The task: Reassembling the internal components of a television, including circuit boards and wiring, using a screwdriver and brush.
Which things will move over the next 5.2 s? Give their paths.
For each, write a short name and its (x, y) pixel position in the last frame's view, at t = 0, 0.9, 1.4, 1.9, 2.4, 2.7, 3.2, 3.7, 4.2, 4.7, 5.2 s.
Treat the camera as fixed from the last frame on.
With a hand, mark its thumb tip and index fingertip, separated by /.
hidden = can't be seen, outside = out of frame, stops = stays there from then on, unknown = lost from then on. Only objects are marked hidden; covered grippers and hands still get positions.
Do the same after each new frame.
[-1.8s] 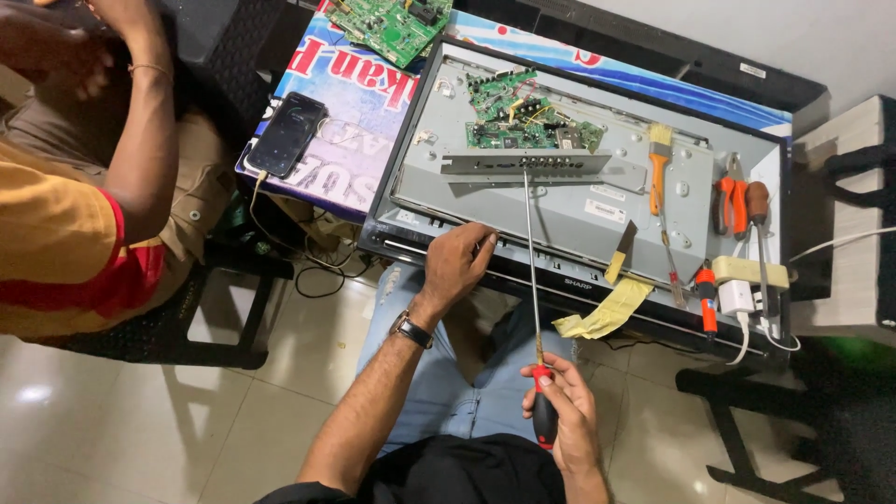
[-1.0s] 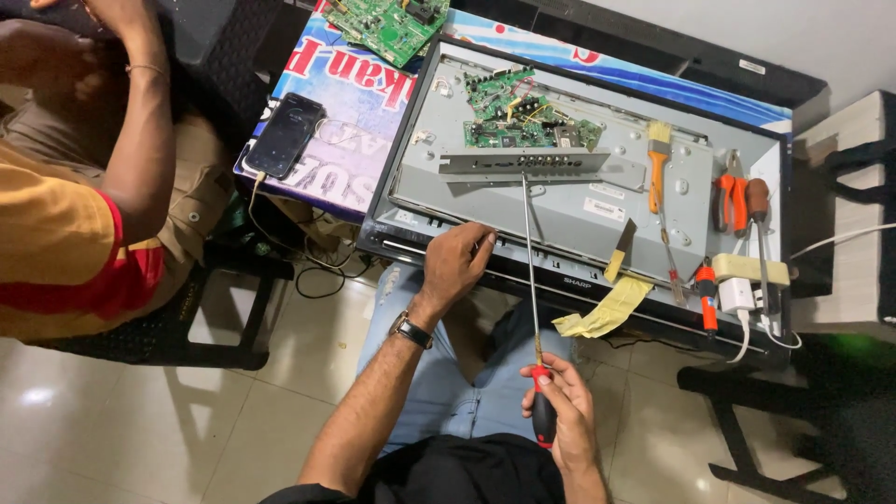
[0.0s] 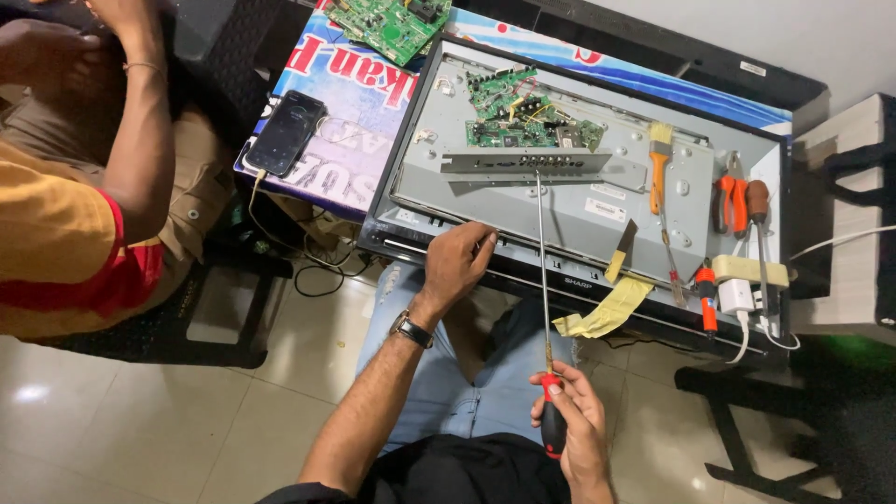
long screwdriver with red and black handle: (546, 318) (547, 328) (575, 341) (588, 339) (593, 342) (606, 345) (602, 340) (603, 339) (607, 338) stops
left hand: (491, 237)/(492, 236) (492, 238)/(492, 235) (495, 235)/(495, 233) (498, 234)/(498, 232) (555, 292)/(582, 254) (584, 293)/(592, 276) (579, 285)/(583, 270) (576, 285)/(582, 269) (580, 284)/(584, 270) (582, 279)/(586, 265) (589, 273)/(596, 259)
right hand: (554, 389)/(552, 364) (559, 400)/(555, 375) (598, 415)/(592, 387) (609, 412)/(606, 379) (614, 413)/(610, 379) (629, 423)/(626, 385) (622, 407)/(621, 372) (626, 405)/(623, 371) (630, 407)/(627, 372) (644, 408)/(639, 365) (654, 414)/(647, 370)

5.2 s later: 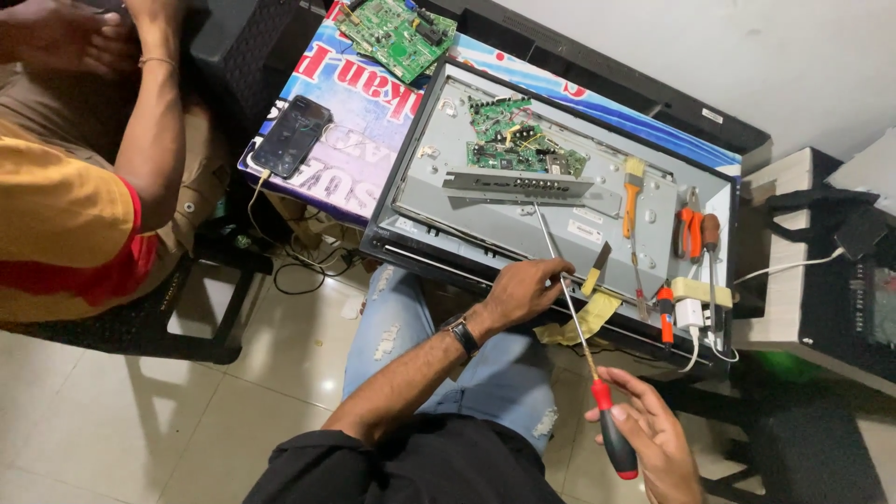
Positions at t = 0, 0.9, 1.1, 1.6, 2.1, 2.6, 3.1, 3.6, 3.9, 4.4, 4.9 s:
long screwdriver with red and black handle: (581, 342) (567, 355) (564, 354) (563, 354) (565, 356) (566, 360) (551, 367) (570, 352) (551, 357) stops
left hand: (562, 284)/(569, 271) (547, 305)/(561, 293) (543, 302)/(559, 292) (542, 300)/(559, 290) (545, 301)/(563, 285) (496, 222)/(507, 222) (495, 217)/(500, 233) (480, 223)/(493, 223) (481, 208)/(489, 210) (490, 221)/(495, 226) (479, 216)/(487, 211)
right hand: (615, 412)/(610, 373) (573, 405)/(574, 374) (569, 401)/(572, 369) (569, 400)/(571, 369) (575, 404)/(574, 371) (577, 417)/(576, 377) (571, 420)/(565, 383) (582, 406)/(580, 373) (571, 416)/(567, 378) stops

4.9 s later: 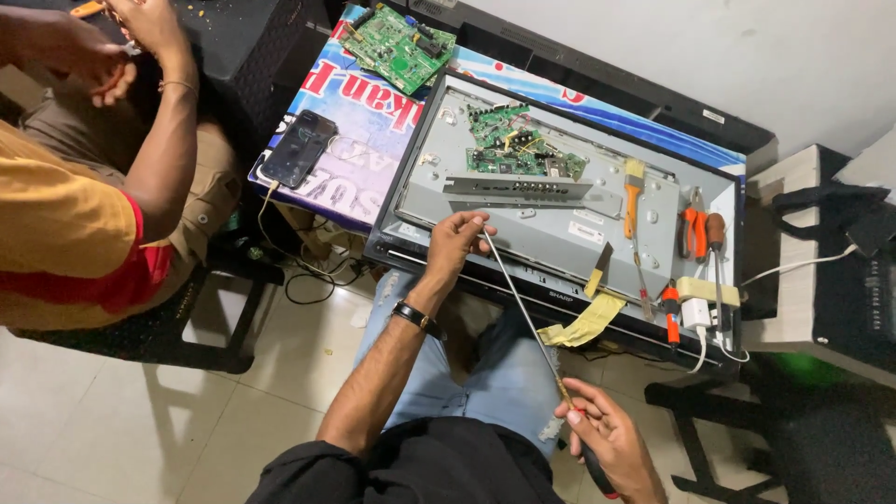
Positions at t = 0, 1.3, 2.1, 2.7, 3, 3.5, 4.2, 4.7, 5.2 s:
long screwdriver with red and black handle: (549, 361) (468, 394) (475, 396) (477, 393) (484, 397) stops
left hand: (478, 220)/(486, 216) (485, 221)/(480, 221) (494, 227)/(498, 221) (524, 214)/(526, 211) (558, 225)/(560, 221) (575, 220)/(575, 215) (567, 227)/(569, 224) (573, 258)/(578, 255) (566, 262)/(569, 257)
right hand: (572, 415)/(565, 383) (498, 416)/(495, 425) (496, 410)/(490, 419) (500, 408)/(493, 419) (500, 407)/(496, 420) stops

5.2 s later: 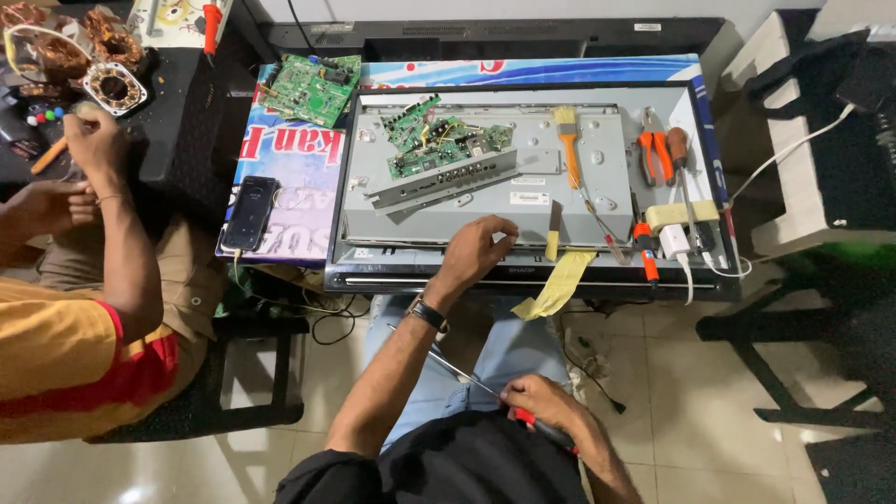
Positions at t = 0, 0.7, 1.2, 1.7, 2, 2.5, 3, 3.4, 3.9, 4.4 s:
long screwdriver with red and black handle: (489, 391) (473, 389) (465, 390) (467, 394) (468, 393) (465, 391) (464, 390) (461, 387) (469, 384) (476, 381)
left hand: (510, 243)/(513, 236) (477, 253)/(478, 246) (470, 257)/(470, 250) stops
right hand: (505, 397)/(504, 409) (496, 399)/(497, 412) (489, 401)/(493, 417) (491, 403)/(495, 422) (490, 402)/(495, 421) (487, 399)/(488, 419) stops

